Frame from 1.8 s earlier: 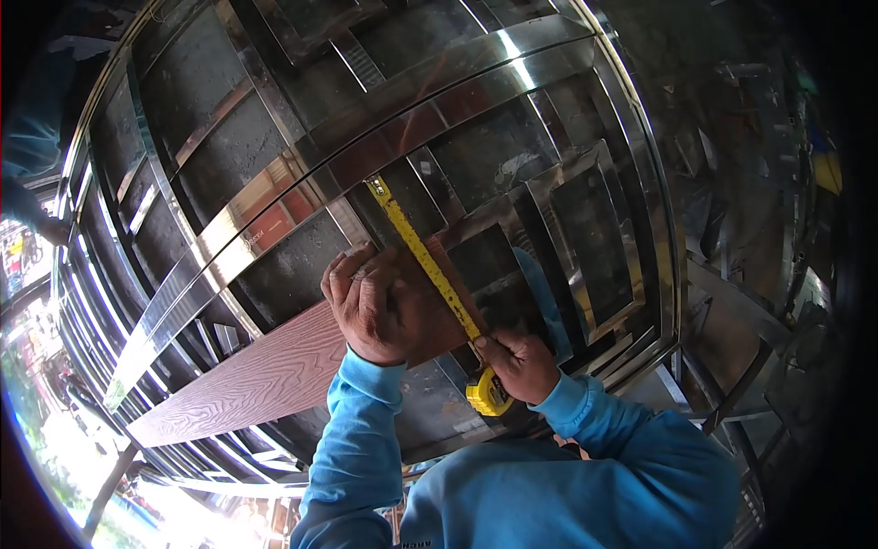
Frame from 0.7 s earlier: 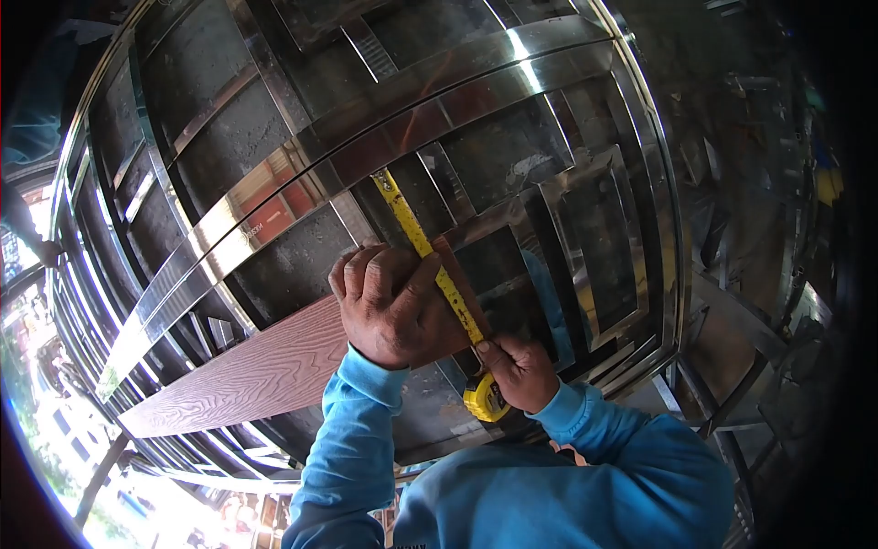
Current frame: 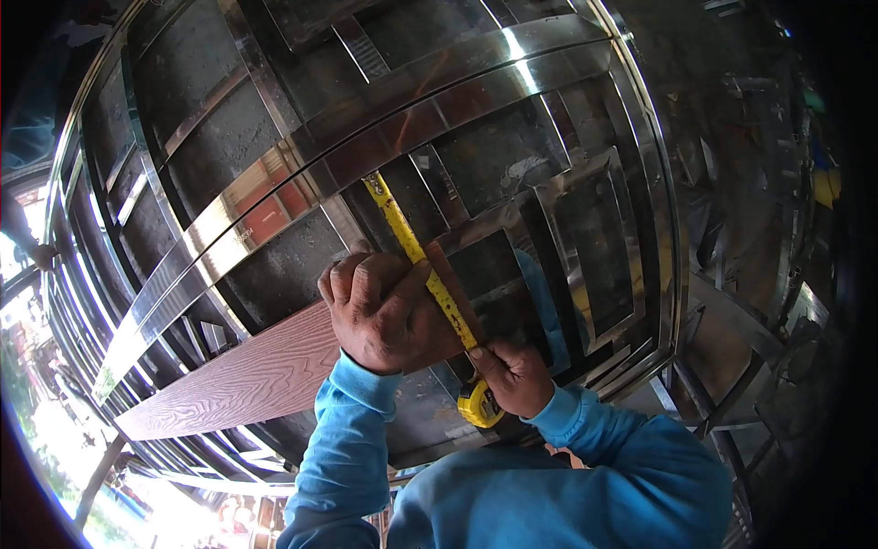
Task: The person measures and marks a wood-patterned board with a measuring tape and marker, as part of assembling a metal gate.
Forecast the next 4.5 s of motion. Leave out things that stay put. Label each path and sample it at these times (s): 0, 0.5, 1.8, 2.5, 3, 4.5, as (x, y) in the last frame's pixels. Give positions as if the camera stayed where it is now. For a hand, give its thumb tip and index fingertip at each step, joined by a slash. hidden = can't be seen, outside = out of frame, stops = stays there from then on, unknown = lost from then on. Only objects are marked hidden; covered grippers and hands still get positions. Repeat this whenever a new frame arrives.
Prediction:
yellow tape measure: (480, 405) (436, 367) (437, 367) (436, 367) (437, 366) (462, 296)
small white marker: hidden (560, 309) (423, 244) (422, 249) (483, 258) hidden
left hand: (415, 298)/(420, 268) (415, 299)/(415, 269) (421, 299)/(415, 272) (419, 297)/(416, 270) (420, 298)/(416, 270) (403, 442)/(384, 435)
right hand: (473, 356)/(478, 362) (540, 311)/(534, 284) (457, 245)/(428, 239) (465, 249)/(425, 247) (518, 269)/(491, 261) (452, 282)/(464, 264)

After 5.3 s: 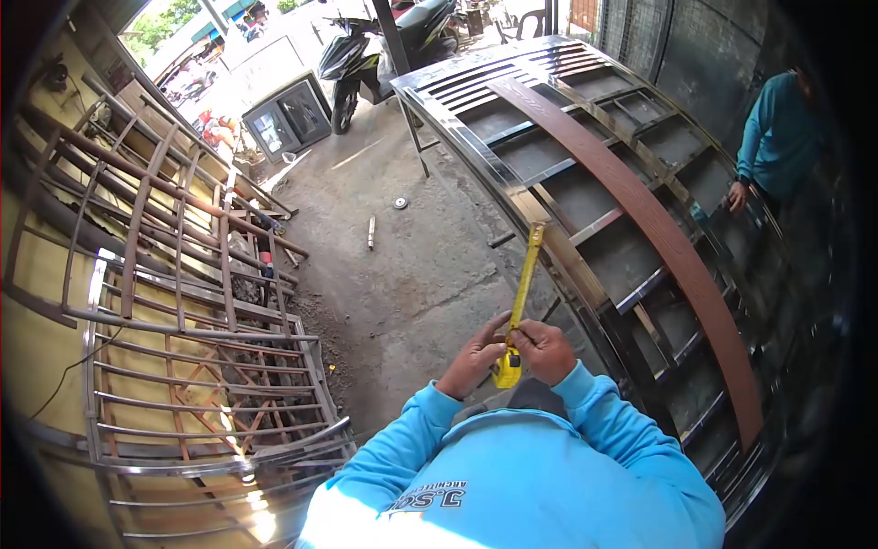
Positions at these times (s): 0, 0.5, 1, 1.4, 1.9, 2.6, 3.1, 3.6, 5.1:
yellow tape measure: (508, 366) (461, 235) (452, 113) (464, 101) (469, 93) stops
reddish-brown wood-patterned board: (652, 220) (652, 220) (652, 220) (571, 194) (546, 200) (539, 199) stops
left hand: (504, 347)/(512, 317) (464, 208)/(467, 217) (457, 97)/(456, 104) (469, 92)/(469, 96) stops
right hand: (516, 335)/(512, 334) (508, 158)/(504, 170) (566, 151)/(571, 155) (534, 127)/(548, 119) (534, 130)/(547, 118) (532, 128)/(546, 116) (532, 126)/(555, 108) (535, 123)/(553, 101) (536, 122)/(553, 99)

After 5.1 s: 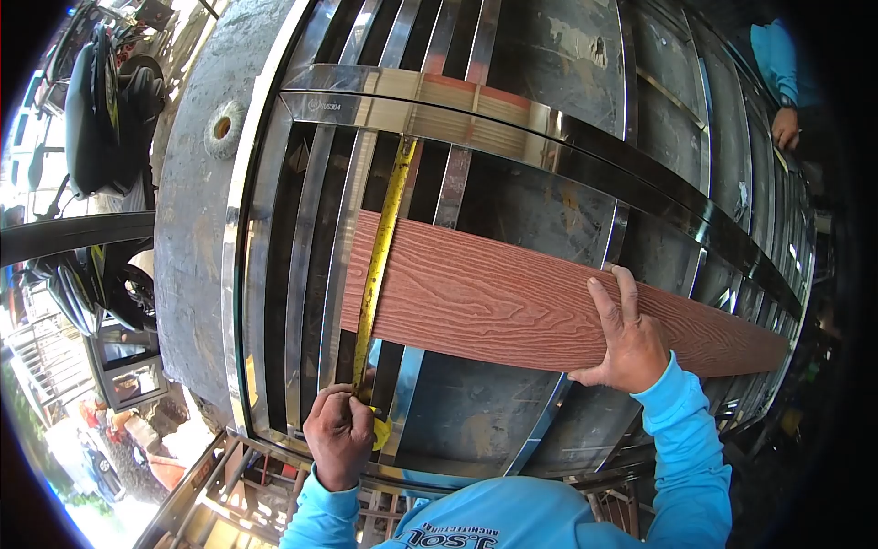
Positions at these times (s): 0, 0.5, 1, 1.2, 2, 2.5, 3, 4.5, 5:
yellow tape measure: (379, 432) (379, 427) (504, 494) (581, 523) (657, 516) (727, 474) (767, 428) (758, 415) (763, 417)
reddish-brown wood-patterned board: (538, 309) (561, 317) (738, 313) (738, 313) (738, 313) (738, 313) (738, 313) (766, 351) (774, 352)
left hand: (353, 399)/(355, 398) (354, 403)/(357, 401) (523, 513)/(528, 508) (600, 534)/(605, 531) (696, 502)/(694, 499) (768, 412)/(771, 410) (787, 347)/(788, 340) (789, 341)/(792, 337) (791, 343)/(795, 338)
right hand: (580, 376)/(596, 278) (577, 379)/(596, 281) (550, 527)/(555, 486) outside/(607, 528) (677, 512)/(675, 509) (744, 464)/(741, 462) (779, 414)/(776, 415) (767, 397)/(764, 395) (773, 403)/(771, 403)

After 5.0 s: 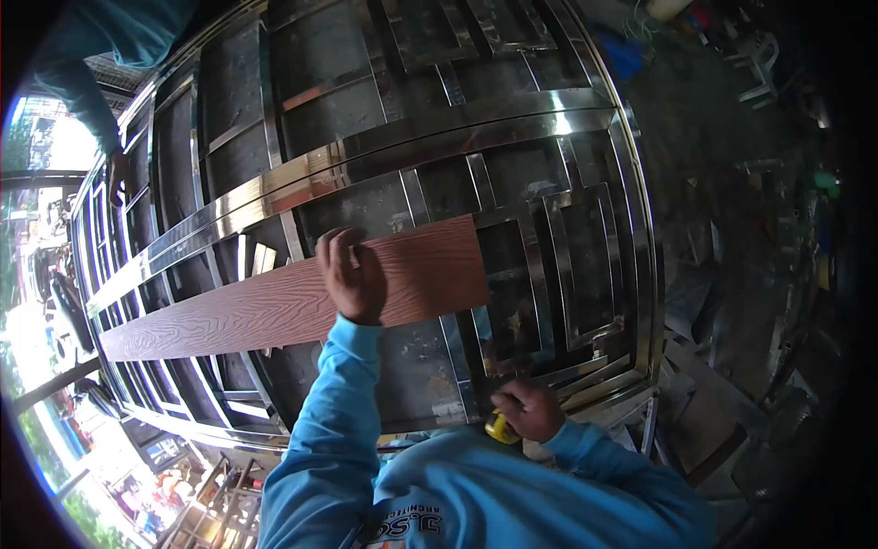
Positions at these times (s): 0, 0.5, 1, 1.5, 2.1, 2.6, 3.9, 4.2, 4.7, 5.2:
yellow tape measure: (502, 427) (390, 393) stops
small white marker: hidden hidden (450, 319) (413, 220) (355, 232) (306, 243) (240, 312) (200, 298) (198, 289) (158, 295)
left hand: (355, 248)/(357, 230) (338, 254)/(323, 232) (357, 273)/(354, 253) (362, 284)/(363, 261) (365, 289)/(365, 261) (361, 296)/(365, 271) (303, 322)/(297, 301) (217, 321)/(206, 308) (217, 321)/(206, 306) (215, 328)/(210, 311)
right hand: (492, 400)/(498, 397) (399, 388)/(401, 387) (465, 327)/(457, 316) (438, 225)/(420, 215) (451, 212)/(443, 210) (318, 236)/(313, 230) (246, 316)/(237, 304) (204, 295)/(200, 290) (200, 286)/(197, 284) (163, 293)/(156, 290)

